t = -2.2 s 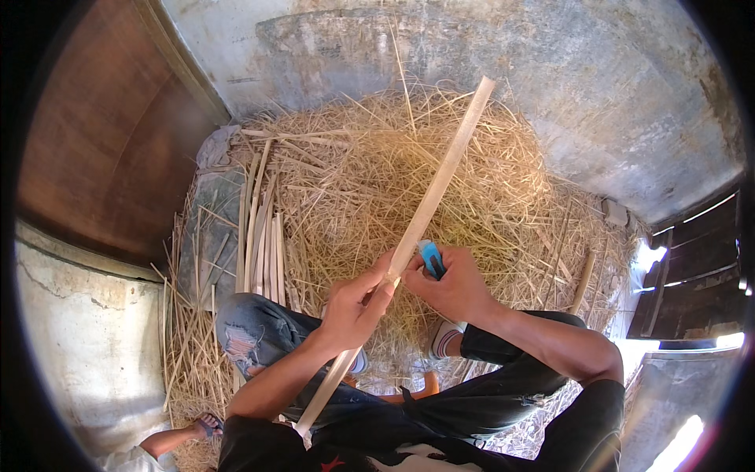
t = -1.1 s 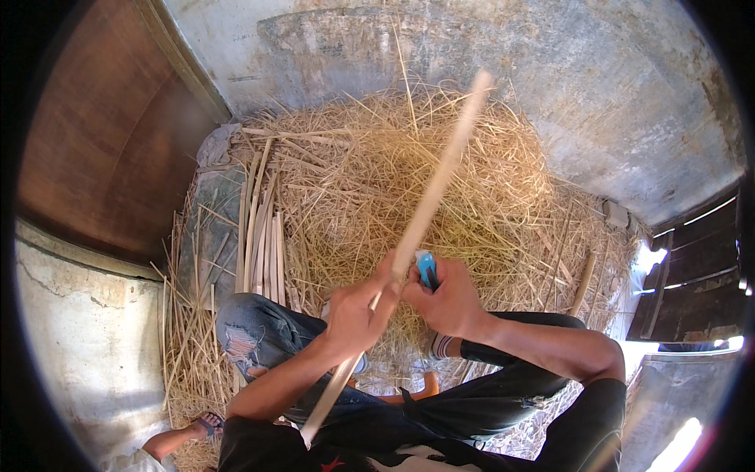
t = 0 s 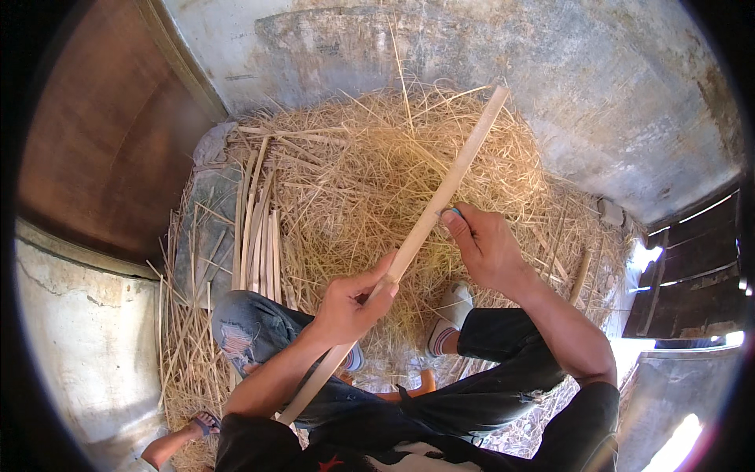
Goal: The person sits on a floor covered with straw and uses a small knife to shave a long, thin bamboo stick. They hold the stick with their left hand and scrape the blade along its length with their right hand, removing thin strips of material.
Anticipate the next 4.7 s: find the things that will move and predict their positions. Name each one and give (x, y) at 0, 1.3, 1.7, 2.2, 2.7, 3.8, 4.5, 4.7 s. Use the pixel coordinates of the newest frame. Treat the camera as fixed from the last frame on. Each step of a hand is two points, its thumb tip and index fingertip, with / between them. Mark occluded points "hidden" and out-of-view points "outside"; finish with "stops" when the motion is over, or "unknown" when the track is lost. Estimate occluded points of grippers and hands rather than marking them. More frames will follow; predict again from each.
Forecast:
blue utility knife: (459, 216) hidden (463, 219) (464, 217) (412, 276) (427, 248) (419, 269) (421, 282)
right hand: (446, 222)/(451, 231) (402, 282)/(413, 292) (450, 224)/(463, 228) (449, 229)/(457, 231) (414, 275)/(417, 265) (413, 261)/(420, 250) (404, 277)/(418, 297) (409, 295)/(441, 311)

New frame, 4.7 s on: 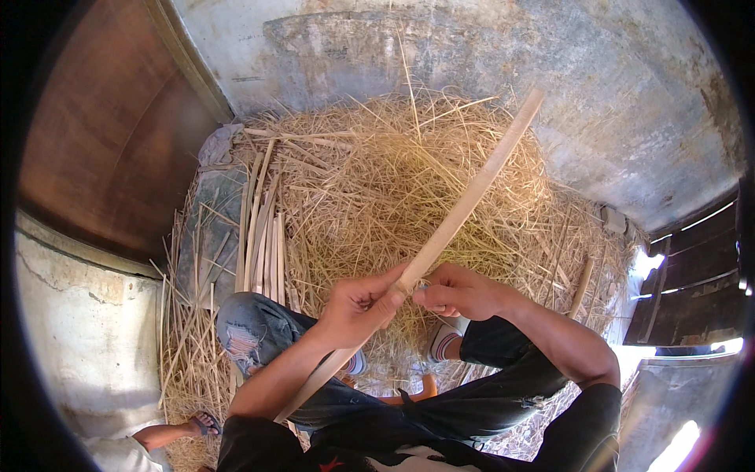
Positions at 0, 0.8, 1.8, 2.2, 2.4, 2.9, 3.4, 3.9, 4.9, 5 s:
long flat bamboo strip: (425, 258) (409, 250) (416, 263) (405, 260) (412, 259) (411, 260) (408, 256) (429, 277) (408, 266) (409, 264)
blue utility knife: (426, 287) (440, 272) (485, 200) (461, 209) (436, 249) (413, 277) (417, 266) (528, 168) (471, 195) (468, 198)
left hand: (399, 296)/(406, 262) (402, 285)/(400, 249) (395, 290)/(409, 265) (388, 286)/(401, 262) (393, 286)/(408, 262) (387, 283)/(407, 265) (384, 280)/(405, 266) (413, 317)/(411, 282) (402, 302)/(395, 265) (402, 301)/(393, 263)
right hand: (415, 300)/(445, 316) (408, 282)/(415, 275) (472, 208)/(478, 218) (448, 224)/(456, 229) (434, 249)/(443, 253) (413, 275)/(423, 272) (414, 269)/(423, 266) (528, 166)/(529, 188) (467, 204)/(468, 209) (464, 204)/(463, 213)

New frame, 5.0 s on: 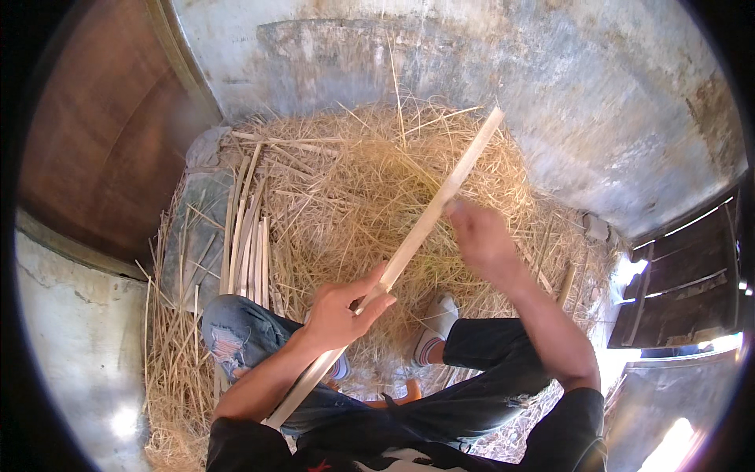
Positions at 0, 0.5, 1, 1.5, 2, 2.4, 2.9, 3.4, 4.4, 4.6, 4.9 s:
long flat bamboo strip: (395, 267) (389, 265) (387, 260) (387, 257) (389, 261) (401, 268) (420, 284) (381, 294) (370, 286) stops
blue utility knife: (454, 203) (416, 252) (430, 224) (398, 268) (425, 251) (477, 224) (522, 208) (438, 250) (405, 265) (402, 270) (399, 277)
left hand: (389, 303)/(380, 266) (384, 297)/(378, 259) (386, 294)/(377, 254) (385, 289)/(377, 249) (383, 296)/(375, 256) (386, 310)/(384, 267) (399, 327)/(402, 287) (395, 302)/(392, 259) (371, 286)/(377, 250) (375, 287)/(383, 255) (377, 287)/(386, 257)
right hand: (450, 209)/(449, 218) (410, 254)/(419, 256) (420, 233)/(427, 230) (392, 275)/(402, 272) (396, 271)/(407, 261) (449, 202)/(453, 215) (510, 175)/(511, 189) (408, 268)/(418, 260) (397, 279)/(418, 267) stops

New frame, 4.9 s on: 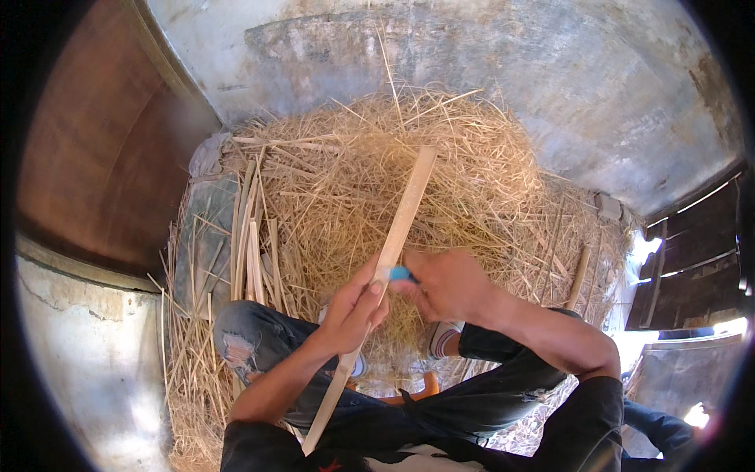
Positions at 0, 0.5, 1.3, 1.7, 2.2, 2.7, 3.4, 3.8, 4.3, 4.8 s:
long flat bamboo strip: (376, 289) (376, 292) (387, 290) (378, 286) (373, 290) (379, 291) (378, 288) (368, 288) (386, 301) (376, 295)
blue utility knife: (402, 274) (412, 253) (457, 218) (419, 256) (418, 251) (527, 182) (444, 208) (442, 239) (506, 182) (455, 208)
left hand: (380, 286)/(388, 254) (381, 289)/(388, 256) (397, 304)/(401, 265) (390, 294)/(394, 259) (383, 303)/(389, 268) (387, 308)/(389, 270) (388, 296)/(387, 265) (382, 294)/(380, 258) (397, 313)/(397, 275) (392, 300)/(384, 259)
right hand: (400, 278)/(421, 266) (412, 258)/(428, 246) (430, 223)/(439, 235) (418, 262)/(430, 250) (419, 258)/(430, 247) (518, 172)/(519, 190) (444, 220)/(454, 218) (434, 246)/(448, 241) (494, 189)/(499, 193) (449, 214)/(465, 215)

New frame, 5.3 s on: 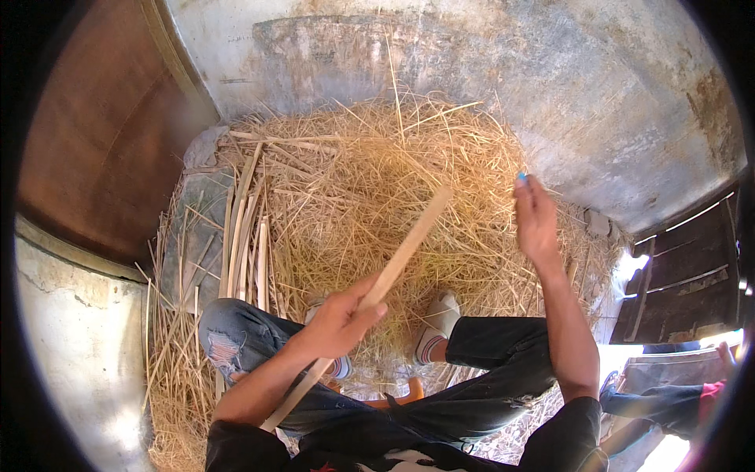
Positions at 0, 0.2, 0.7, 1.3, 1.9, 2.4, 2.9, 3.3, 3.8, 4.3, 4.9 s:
long flat bamboo strip: (368, 303) (362, 300) (368, 292) (377, 295) (377, 308) (373, 304) (370, 298) (364, 296) (367, 301) (380, 315) (365, 301)
blue utility knife: (523, 179) (423, 254) (390, 289) (505, 200) (505, 199) (488, 201) (458, 210) (434, 223) (446, 240) (503, 180) (443, 225)
left hand: (382, 312)/(385, 279) (373, 296)/(387, 274) (373, 295)/(385, 276) (380, 299)/(392, 279) (389, 319)/(388, 278) (389, 310)/(385, 269) (383, 304)/(374, 268) (378, 305)/(371, 265) (376, 307)/(377, 266) (390, 327)/(393, 283) (379, 306)/(374, 262)
right hand: (517, 183)/(518, 190) (415, 262)/(426, 257) (389, 294)/(400, 284) (486, 192)/(486, 196) (474, 206)/(479, 207) (484, 204)/(485, 206) (453, 216)/(462, 215) (433, 230)/(441, 226) (438, 250)/(447, 241) (497, 179)/(499, 198) (434, 231)/(448, 229)

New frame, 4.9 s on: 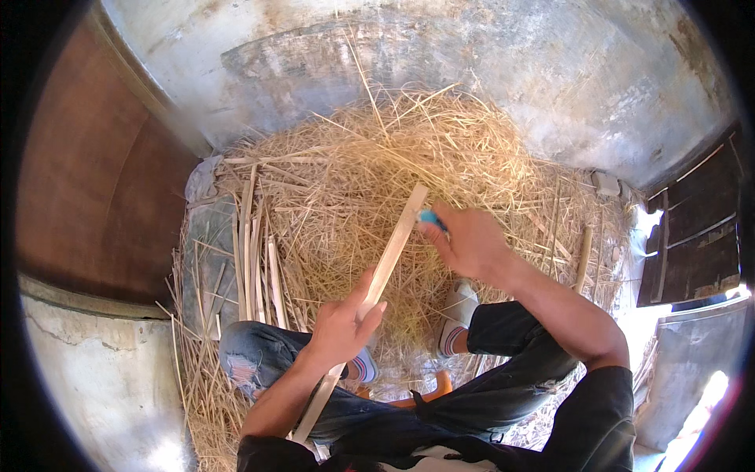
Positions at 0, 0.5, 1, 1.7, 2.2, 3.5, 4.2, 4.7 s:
long flat bamboo strip: (367, 308) (375, 316) (373, 307) (372, 308) (387, 314) (424, 303) (420, 301) (404, 302)
blue utility knife: (433, 219) (534, 155) (431, 243) (402, 266) (458, 224) (532, 160) (518, 164) (492, 170)
left hand: (381, 310)/(370, 268) (385, 323)/(379, 283) (383, 309)/(386, 276) (380, 309)/(390, 284) (393, 318)/(405, 291) (407, 341)/(416, 304) (398, 340)/(409, 303) (393, 333)/(403, 292)
right hand: (424, 227)/(440, 223) (535, 154)/(529, 170) (422, 250)/(437, 248) (398, 272)/(410, 262) (426, 220)/(436, 231) (536, 157)/(540, 184) (518, 163)/(523, 188) (488, 172)/(493, 196)

